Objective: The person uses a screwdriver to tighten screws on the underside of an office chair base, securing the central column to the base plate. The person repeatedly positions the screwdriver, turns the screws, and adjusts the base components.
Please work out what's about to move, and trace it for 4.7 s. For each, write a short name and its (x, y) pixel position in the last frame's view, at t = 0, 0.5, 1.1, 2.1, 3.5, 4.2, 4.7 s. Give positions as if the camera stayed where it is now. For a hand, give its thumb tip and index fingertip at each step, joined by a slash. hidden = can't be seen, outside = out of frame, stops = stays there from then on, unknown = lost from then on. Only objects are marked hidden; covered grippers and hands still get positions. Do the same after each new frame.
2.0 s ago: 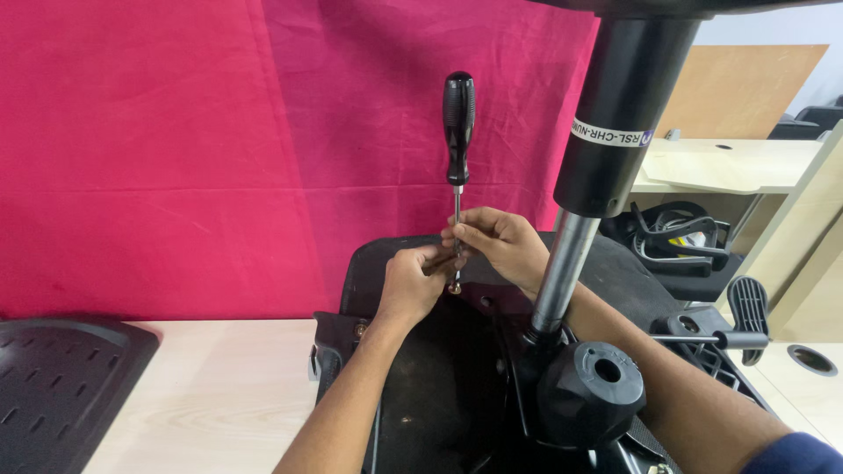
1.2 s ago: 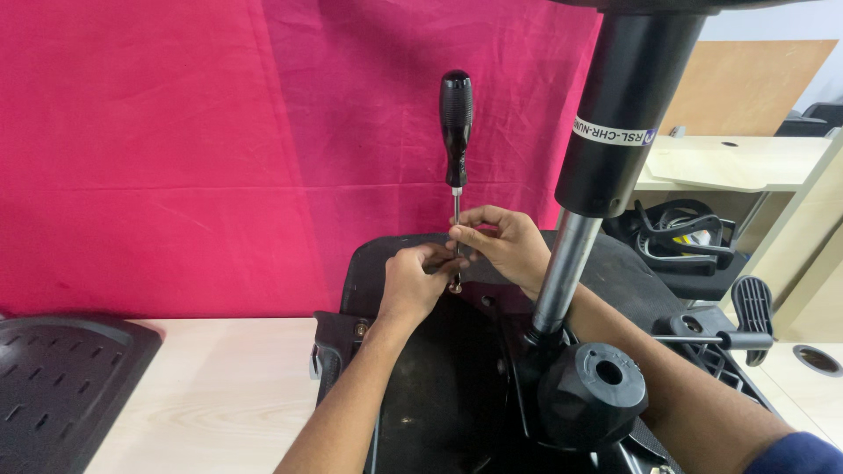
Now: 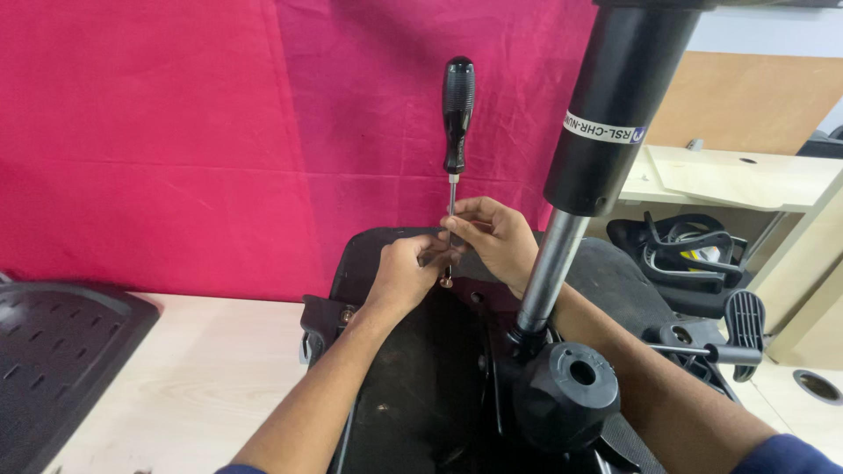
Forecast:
black-handled screwdriver: (454, 165) (456, 168) (468, 169) (572, 256) (567, 274) stops
left hand: (454, 257)/(452, 252) (451, 256)/(459, 251) (453, 257)/(448, 239) (568, 252)/(576, 259) (557, 310)/(542, 290) stops
right hand: (455, 222)/(450, 212) (452, 224)/(449, 215) (452, 218)/(447, 199) (560, 277)/(559, 272) (576, 285)/(584, 293) stops

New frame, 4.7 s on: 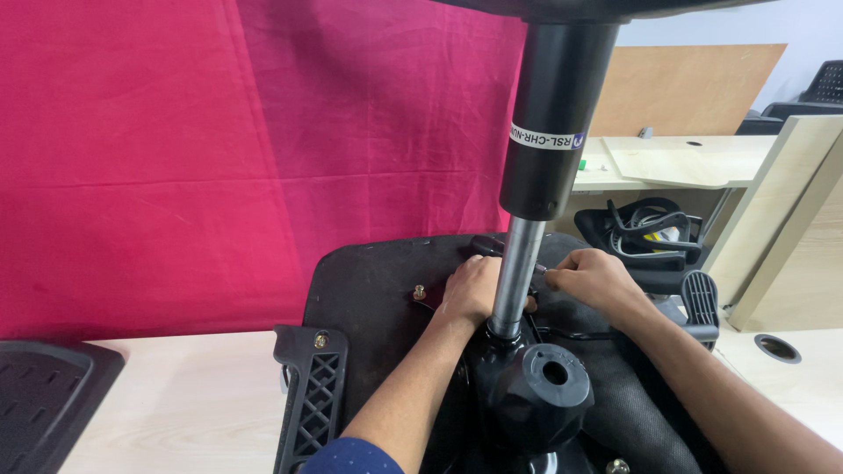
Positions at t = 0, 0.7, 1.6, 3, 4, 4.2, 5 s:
black-handled screwdriver: (539, 267) hidden (606, 119) (562, 272) (564, 266) (561, 275) (601, 248)
left hand: (534, 310)/(514, 287) (785, 315)/(756, 275) (601, 299)/(575, 276) (563, 302)/(559, 278) (556, 312)/(534, 265) (557, 314)/(537, 273) (517, 300)/(520, 296)
right hand: (552, 279)/(561, 283) (591, 171)/(579, 182) (603, 145)/(583, 146) (558, 287)/(553, 288) (568, 276)/(564, 283) (568, 289)/(566, 286) (599, 264)/(601, 258)

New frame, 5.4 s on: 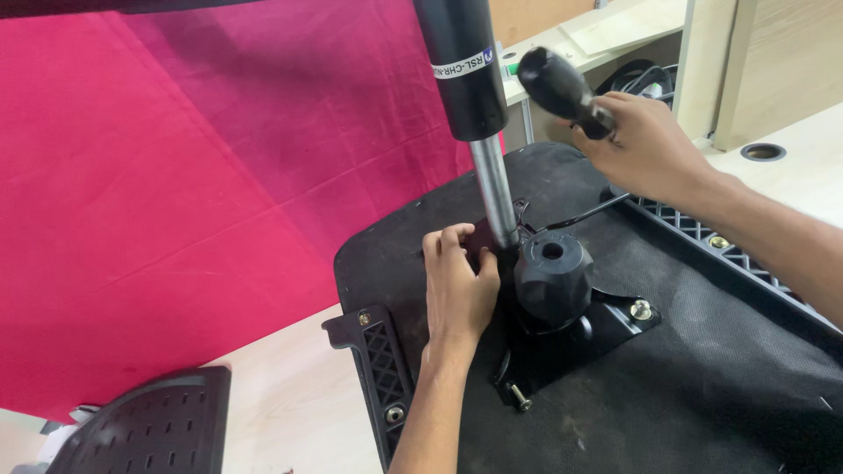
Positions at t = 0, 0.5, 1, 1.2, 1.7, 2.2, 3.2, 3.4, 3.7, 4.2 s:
black-handled screwdriver: (599, 124) (605, 191) (591, 176) (591, 179) (621, 203) (616, 235) (623, 260) (629, 261) (622, 259) (620, 255)
left hand: (482, 248)/(466, 227) (520, 274)/(466, 230) (540, 269)/(468, 231) (536, 269)/(471, 230) (506, 249)/(457, 224) (502, 263)/(490, 255) (502, 259)/(510, 263) stops
right hand: (582, 137)/(573, 115) (615, 201)/(611, 175) (602, 182)/(605, 152) (602, 183)/(606, 151) (634, 219)/(626, 205) (606, 260)/(613, 257) (629, 306)/(629, 287) (626, 311)/(637, 287) (624, 303)/(624, 274) (614, 300)/(629, 276)

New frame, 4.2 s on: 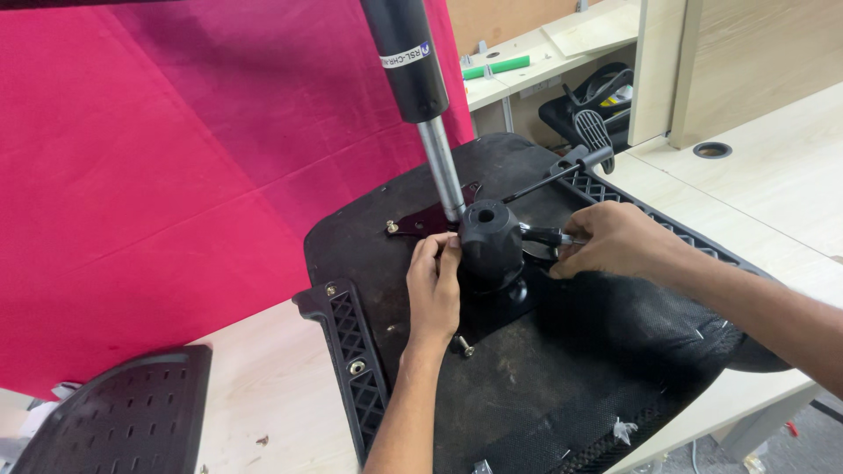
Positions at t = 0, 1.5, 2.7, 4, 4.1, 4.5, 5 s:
left hand: (452, 237)/(463, 243) (452, 238)/(463, 245) (453, 237)/(466, 245) (466, 253)/(427, 245) (505, 266)/(479, 268) (559, 288)/(547, 287) (576, 289)/(552, 274)
right hand: (551, 276)/(567, 257) (568, 278)/(587, 251) (563, 280)/(576, 253) (564, 274)/(573, 254) (564, 273)/(570, 252) (565, 269)/(582, 250) (563, 273)/(577, 246)

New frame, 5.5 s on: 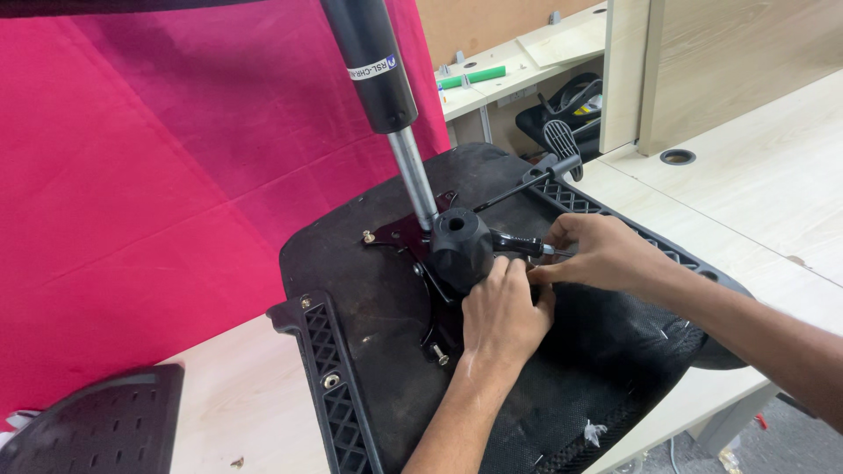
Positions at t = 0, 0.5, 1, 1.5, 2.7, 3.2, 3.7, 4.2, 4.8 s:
black-handled screwdriver: (540, 248) (544, 244) (547, 237) (558, 242) (546, 243) (545, 248) (541, 242) (545, 242) (549, 242)
left hand: (548, 285)/(524, 281) (546, 286)/(526, 284) (541, 274)/(532, 270) (546, 272)/(536, 265) (555, 285)/(525, 276) stops
right hand: (535, 279)/(551, 252) (551, 265)/(558, 250) (555, 258)/(558, 245) (564, 262)/(572, 240) (541, 280)/(550, 242) (541, 281)/(547, 242) (540, 277)/(546, 240) (541, 279)/(550, 239) (541, 276)/(552, 236)

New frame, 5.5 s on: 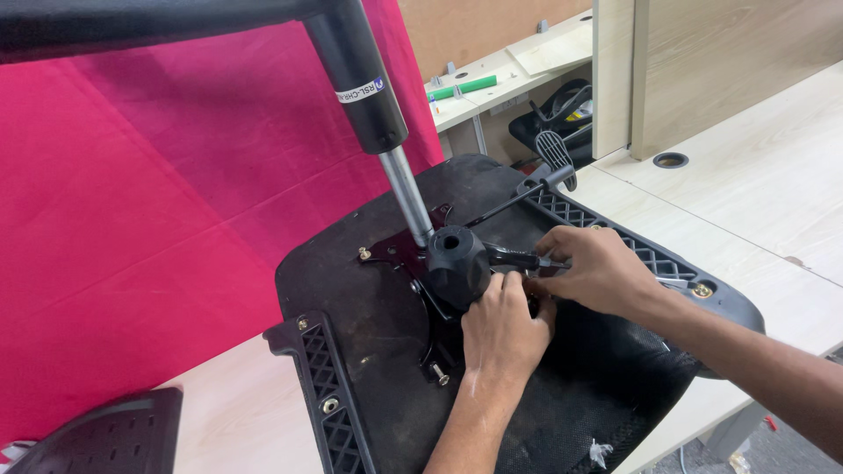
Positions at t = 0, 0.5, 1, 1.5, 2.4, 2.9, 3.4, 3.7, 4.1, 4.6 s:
black-handled screwdriver: (539, 262) (534, 258) (540, 259) (538, 252) (558, 256) (571, 253) (561, 269) (530, 330) (530, 323) (526, 231)
brass-colored bolt: hidden (534, 296) (534, 299) (536, 286) (545, 286) stops
metal washer: hidden hidden hidden (543, 293) hidden hidden hidden hidden hidden (424, 411)
left hand: (552, 297)/(523, 290) (551, 300)/(523, 291) (551, 300)/(520, 286) (549, 300)/(523, 294) (537, 290)/(523, 288) (544, 296)/(534, 294) (447, 345)/(442, 333) (402, 356)/(399, 347) (408, 350)/(404, 350) (374, 290)/(360, 283)
right hand: (532, 289)/(545, 248) (544, 285)/(536, 240) (534, 284)/(547, 247) (546, 270)/(544, 235) (558, 275)/(567, 253) (558, 270)/(576, 252) (532, 292)/(559, 280) (509, 360)/(525, 321) (510, 352)/(521, 312) (528, 248)/(511, 221)

